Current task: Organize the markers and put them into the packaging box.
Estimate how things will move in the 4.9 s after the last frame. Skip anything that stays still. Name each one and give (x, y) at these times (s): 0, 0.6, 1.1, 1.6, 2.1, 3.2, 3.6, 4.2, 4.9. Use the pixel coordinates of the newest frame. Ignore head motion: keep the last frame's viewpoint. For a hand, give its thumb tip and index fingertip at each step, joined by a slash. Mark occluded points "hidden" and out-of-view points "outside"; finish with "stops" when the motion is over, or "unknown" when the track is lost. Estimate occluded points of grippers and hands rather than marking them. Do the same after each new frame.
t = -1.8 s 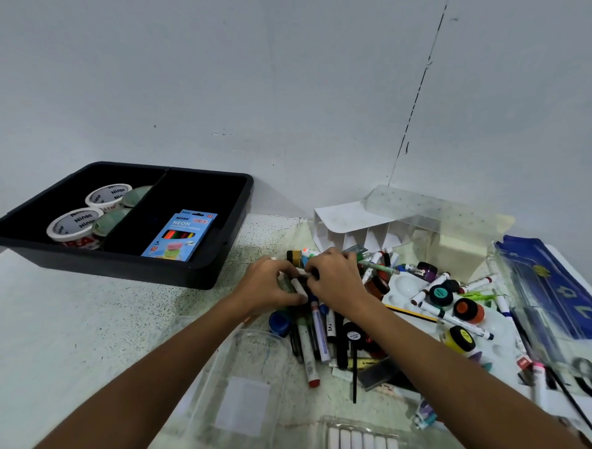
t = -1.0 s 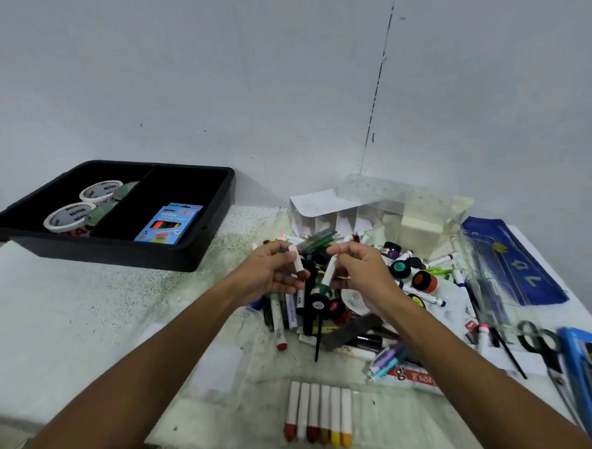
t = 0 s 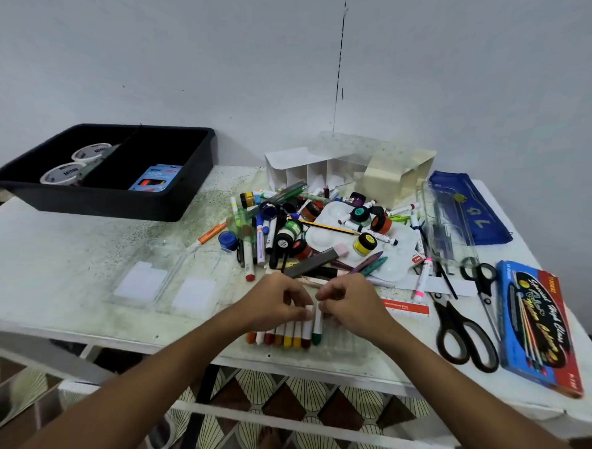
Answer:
dark navy paint jar: (268, 212) (268, 212) (268, 212) (268, 212) (263, 208) (196, 207) stops
left hand: (313, 314)/(313, 306) (314, 339)/(311, 314) (302, 314)/(297, 302) (239, 250)/(242, 237) (240, 241)/(245, 233) (248, 239)/(255, 223) (236, 239)/(249, 220) (247, 245)/(256, 214) (232, 248)/(244, 224)
right hand: (322, 301)/(318, 301) (308, 321)/(313, 307) (303, 301)/(306, 290) (267, 229)/(265, 228) (261, 211)/(261, 199) (260, 227)/(263, 214) (273, 239)/(289, 200) (285, 220)/(291, 206) (258, 237)/(264, 224)

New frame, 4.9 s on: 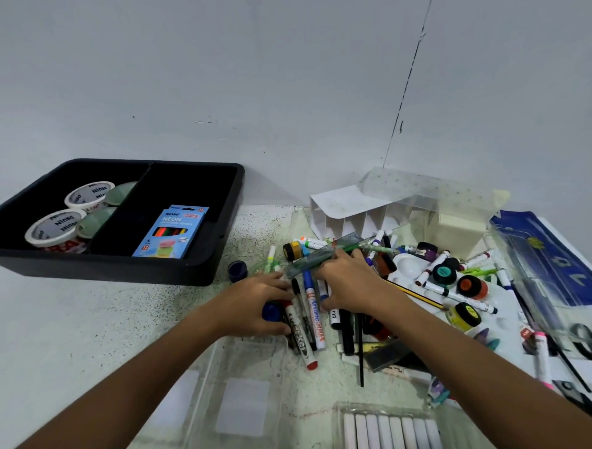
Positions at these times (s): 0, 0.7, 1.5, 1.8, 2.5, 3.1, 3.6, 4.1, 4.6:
light green crayon in white wrapper: hidden hidden hidden (281, 277) (306, 265) (423, 418) (418, 431) stops
blue crayon in white wrapper: hidden (330, 274) (339, 270) (346, 272) (369, 293) (461, 415) (446, 443) stops
left hand: (293, 326)/(298, 288) (294, 296)/(291, 275) (283, 278)/(288, 257) (285, 276)/(285, 268) (311, 279)/(314, 257) (459, 427)/(449, 414) (459, 426)/(443, 403) outside/(448, 430) outside/(446, 425)
right hand: (318, 304)/(322, 286) (320, 292)/(318, 258) (350, 289)/(337, 261) (353, 290)/(339, 255) (373, 292)/(371, 283) (476, 409)/(472, 400) (463, 428)/(448, 411) (461, 431)/(452, 415) (458, 428)/(447, 429)

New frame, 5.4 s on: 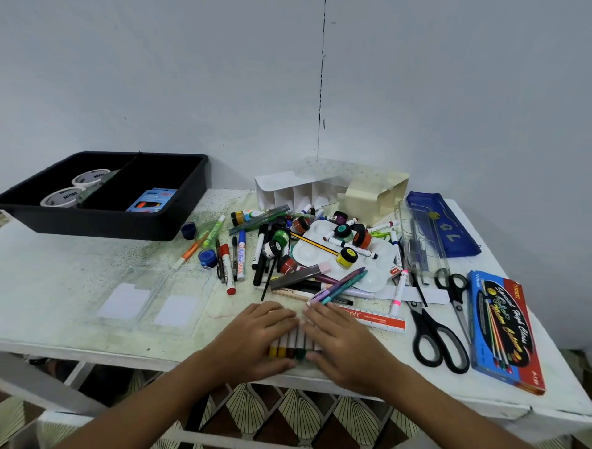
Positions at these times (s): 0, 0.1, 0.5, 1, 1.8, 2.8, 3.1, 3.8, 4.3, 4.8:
black crayon in white wrapper: hidden hidden hidden hidden hidden hidden hidden hidden (279, 240) (282, 217)
purple crayon in white wrapper: hidden hidden hidden hidden hidden hidden hidden (289, 233) (290, 234) (302, 209)
green paint jar: (279, 240) (279, 240) (279, 240) (279, 240) (279, 240) (267, 239) (261, 246) stops
left hand: (297, 360)/(299, 320) (292, 362)/(296, 324) (284, 353)/(293, 317) (275, 358)/(291, 320) (275, 295)/(280, 286) (269, 235)/(263, 231) (276, 243)/(281, 224) (272, 231)/(270, 239) (278, 239)/(280, 235) (283, 224)/(283, 212)
right hand: (305, 352)/(301, 322) (306, 359)/(302, 326) (307, 359)/(301, 323) (306, 354)/(296, 324) (313, 295)/(307, 294) (343, 227)/(338, 222) (305, 225)/(297, 219) (297, 223)/(293, 223) (291, 234)/(292, 231) (298, 211)/(296, 207)

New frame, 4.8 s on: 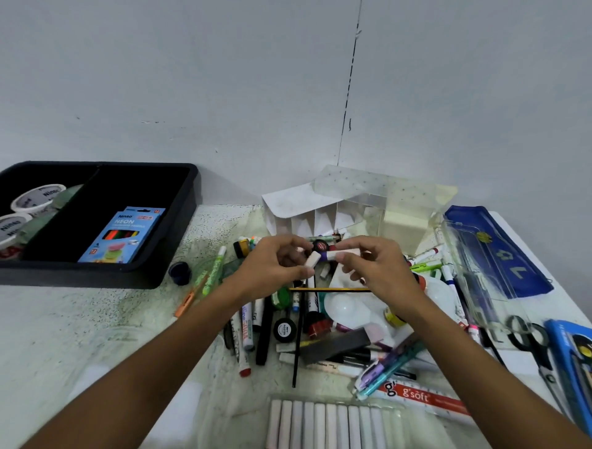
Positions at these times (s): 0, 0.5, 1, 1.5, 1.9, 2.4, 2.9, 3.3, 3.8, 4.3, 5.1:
black crayon in white wrapper: (312, 261) (355, 363) (390, 437) (395, 447) hidden hidden hidden hidden hidden hidden hidden
purple crayon in white wrapper: (342, 255) (401, 351) (407, 438) (402, 443) hidden hidden hidden hidden hidden hidden outside
blue and red crayon box: (574, 366) (574, 366) (574, 366) (574, 366) (574, 366) (574, 366) (574, 366) (574, 366) (574, 366) (547, 365) (368, 318)
left hand: (314, 272)/(312, 254) (359, 355)/(357, 337) (398, 417)/(390, 402) outside/(391, 425) outside/(357, 415) outside/(340, 414) outside/(343, 413) outside/(340, 411) outside/(569, 426) outside (478, 402)/(410, 299)
right hand: (336, 255)/(333, 250) (398, 330)/(391, 319) (400, 407)/(403, 410) (400, 416)/(391, 402) outside/(356, 420) outside/(347, 430) outside/(345, 430) outside/(343, 420) outside outside (414, 421)/(432, 356)

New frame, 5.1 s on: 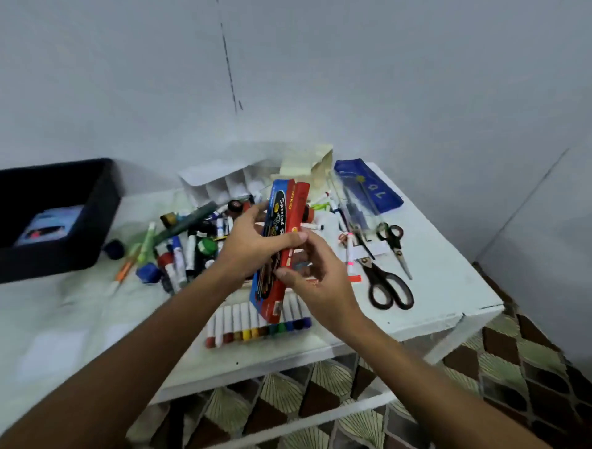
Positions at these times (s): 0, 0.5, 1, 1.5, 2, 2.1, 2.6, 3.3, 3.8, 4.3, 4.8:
purple crayon in white wrapper: (304, 310) hidden hidden hidden hidden hidden hidden (205, 294) hidden hidden hidden
clear plastic tray of crayons: (258, 322) (239, 326) (234, 335) (231, 328) (219, 323) (215, 321) (217, 312) (201, 296) hidden hidden hidden
blue and red crayon box: (279, 248) (121, 345) (119, 351) (129, 348) (144, 346) (148, 342) (139, 337) (140, 328) (157, 316) (147, 282) (29, 224)
left hand: (312, 241)/(282, 206) (155, 374)/(158, 285) (145, 378)/(167, 297) (156, 375)/(179, 295) (175, 368)/(186, 290) (175, 363)/(186, 287) (169, 354)/(177, 280) (170, 346)/(169, 273) (196, 316)/(168, 253) (136, 285)/(128, 243) (14, 225)/(6, 195)
right hand: (281, 265)/(291, 229) (234, 349)/(223, 304) (231, 364)/(224, 325) (226, 352)/(211, 310) (209, 346)/(197, 297) (204, 346)/(191, 294) (223, 338)/(212, 277) (220, 311)/(216, 273) (197, 288)/(198, 267) (173, 233)/(176, 214) (27, 229)/(50, 189)

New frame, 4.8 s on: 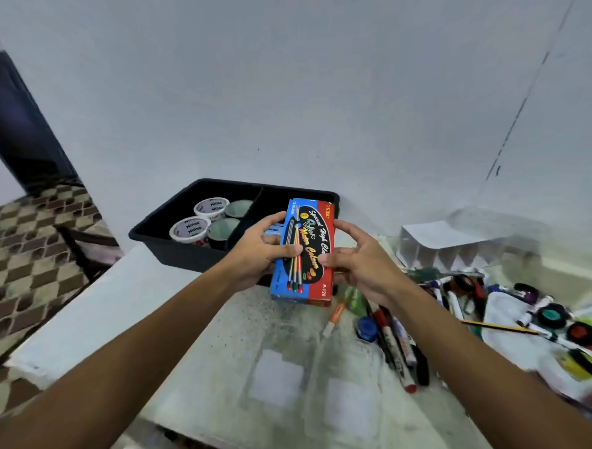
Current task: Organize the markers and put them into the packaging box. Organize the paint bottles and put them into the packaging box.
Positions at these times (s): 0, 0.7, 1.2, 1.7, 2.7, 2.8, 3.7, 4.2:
left hand: (303, 251)/(292, 219) (299, 245)/(293, 219) (301, 254)/(294, 229) (296, 251)/(297, 238) (299, 393)/(315, 336) (298, 394)/(313, 335) (463, 274)/(462, 249) (497, 239)/(503, 213)
right hand: (315, 260)/(327, 223) (315, 237)/(325, 217) (317, 236)/(327, 217) (313, 235)/(324, 221) (314, 387)/(321, 347) (314, 387)/(321, 350) (528, 276)/(518, 262) (550, 253)/(561, 228)

